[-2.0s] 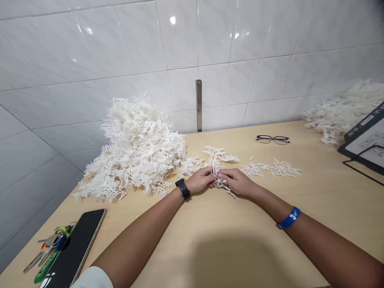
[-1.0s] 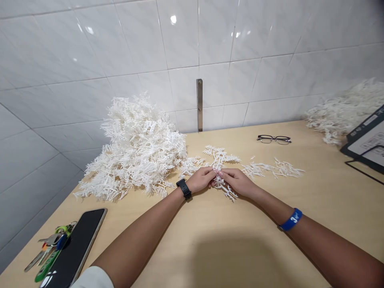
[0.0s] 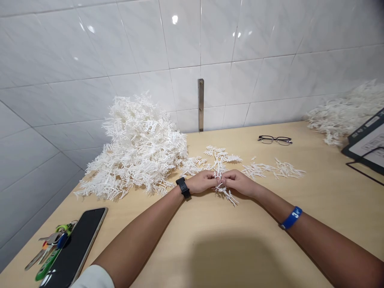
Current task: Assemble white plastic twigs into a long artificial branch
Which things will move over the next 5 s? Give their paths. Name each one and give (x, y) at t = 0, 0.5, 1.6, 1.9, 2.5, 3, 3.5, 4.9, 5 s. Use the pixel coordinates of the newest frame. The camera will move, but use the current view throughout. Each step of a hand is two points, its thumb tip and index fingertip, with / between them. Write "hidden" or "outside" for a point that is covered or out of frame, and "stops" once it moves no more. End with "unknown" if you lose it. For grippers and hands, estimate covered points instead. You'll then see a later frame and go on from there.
white plastic branch: (224, 186) (223, 184) (223, 185) (224, 183) (223, 184) (222, 185) (220, 186) (221, 176) (221, 174)
left hand: (225, 182)/(218, 187) (224, 176)/(215, 182) (224, 178)/(219, 180) (221, 171)/(217, 175) (222, 174)/(218, 175) (223, 174)/(216, 177) (222, 175)/(216, 180) (216, 168)/(215, 168) (215, 170)/(214, 166)
right hand: (220, 181)/(227, 188) (241, 163)/(253, 168) (221, 179)/(231, 187) (231, 166)/(242, 175) (218, 177)/(224, 183) (218, 178)/(226, 186) (218, 183)/(224, 190) (227, 163)/(229, 168) (227, 162)/(229, 166)

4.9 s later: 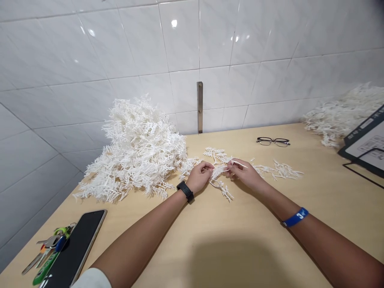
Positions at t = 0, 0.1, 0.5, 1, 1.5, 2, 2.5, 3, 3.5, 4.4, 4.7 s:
white plastic branch: (220, 178) (220, 176) (220, 174) (218, 188) (215, 187) (211, 201) (208, 200) (203, 201) (204, 201) (205, 193) (207, 195)
left hand: (215, 170)/(214, 170) (214, 172)/(213, 168) (217, 171)/(215, 169) (212, 165)/(209, 175) (214, 167)/(211, 174) (220, 179)/(221, 183) (226, 182)/(224, 187) (220, 183)/(216, 189) (223, 181)/(224, 187) (220, 173)/(219, 177) (223, 177)/(220, 176)
right hand: (226, 165)/(228, 169) (226, 163)/(228, 168) (230, 163)/(229, 164) (225, 168)/(224, 168) (220, 170)/(218, 166) (219, 178)/(224, 180) (220, 173)/(229, 183) (220, 181)/(229, 189) (233, 172)/(242, 176) (221, 176)/(229, 185) (221, 174)/(226, 185)

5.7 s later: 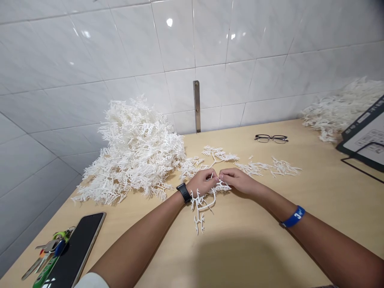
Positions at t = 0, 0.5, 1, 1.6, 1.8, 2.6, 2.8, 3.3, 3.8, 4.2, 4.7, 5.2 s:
left hand: (220, 179)/(216, 183) (221, 179)/(219, 182) (221, 180)/(219, 182) (220, 177)/(219, 179) (223, 179)/(220, 183) (220, 183)/(218, 187) (219, 180)/(217, 185) (220, 180)/(217, 185) (218, 180)/(216, 186) (216, 180)/(215, 185) (217, 183)/(213, 188) (217, 187)/(215, 191)
right hand: (218, 177)/(227, 184) (230, 164)/(238, 171) (245, 161)/(244, 167) (223, 177)/(222, 182) (222, 175)/(222, 181) (220, 170)/(226, 175) (229, 160)/(234, 167) (220, 178)/(224, 182) (220, 173)/(220, 180) (220, 173)/(219, 179) (219, 175)/(218, 180) (224, 168)/(223, 173)

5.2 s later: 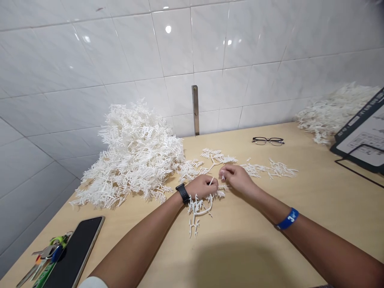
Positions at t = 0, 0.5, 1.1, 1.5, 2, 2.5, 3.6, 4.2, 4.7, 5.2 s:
left hand: (216, 189)/(214, 193) (221, 183)/(216, 189) (217, 177)/(212, 183) (221, 182)/(209, 188) (218, 173)/(211, 184) (221, 178)/(213, 188) (217, 174)/(210, 183) (220, 179)/(221, 176) (215, 184)/(213, 188) (214, 184)/(208, 187)
right hand: (223, 170)/(222, 175) (233, 166)/(226, 166) (219, 175)/(227, 184) (231, 160)/(237, 171) (233, 162)/(239, 171) (232, 167)/(233, 172) (217, 181)/(224, 190) (221, 180)/(230, 184) (219, 186)/(229, 189) (220, 189)/(229, 188)

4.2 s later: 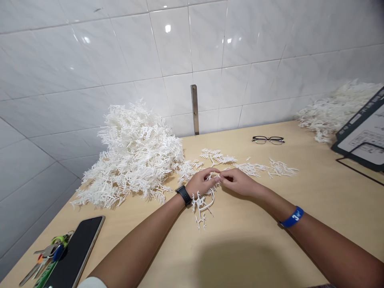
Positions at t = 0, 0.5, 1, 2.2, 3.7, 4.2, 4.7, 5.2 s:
white plastic branch: (204, 200) (203, 203) (200, 205) (206, 200) (205, 203) (205, 203) (205, 208) (207, 203)
left hand: (219, 178)/(220, 176) (214, 184)/(212, 188) (213, 184)/(207, 187) (217, 176)/(214, 177) (218, 179)/(215, 180) (217, 180)/(214, 183) (219, 185)/(214, 187) (219, 176)/(215, 182)
right hand: (220, 179)/(229, 184) (218, 185)/(228, 188) (219, 188)/(228, 188) (214, 178)/(224, 185) (220, 168)/(234, 177) (215, 183)/(225, 188) (225, 187)/(231, 188) (224, 166)/(237, 174)

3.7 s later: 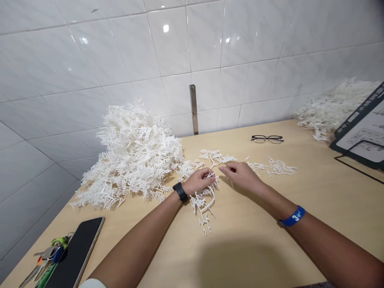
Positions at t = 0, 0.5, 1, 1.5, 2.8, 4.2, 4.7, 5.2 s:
right hand: (220, 168)/(233, 176) (215, 183)/(224, 187) (224, 186)/(231, 188) (224, 166)/(236, 174) (216, 184)/(226, 189) (217, 185)/(226, 190) (218, 182)/(228, 187) (225, 172)/(224, 174)

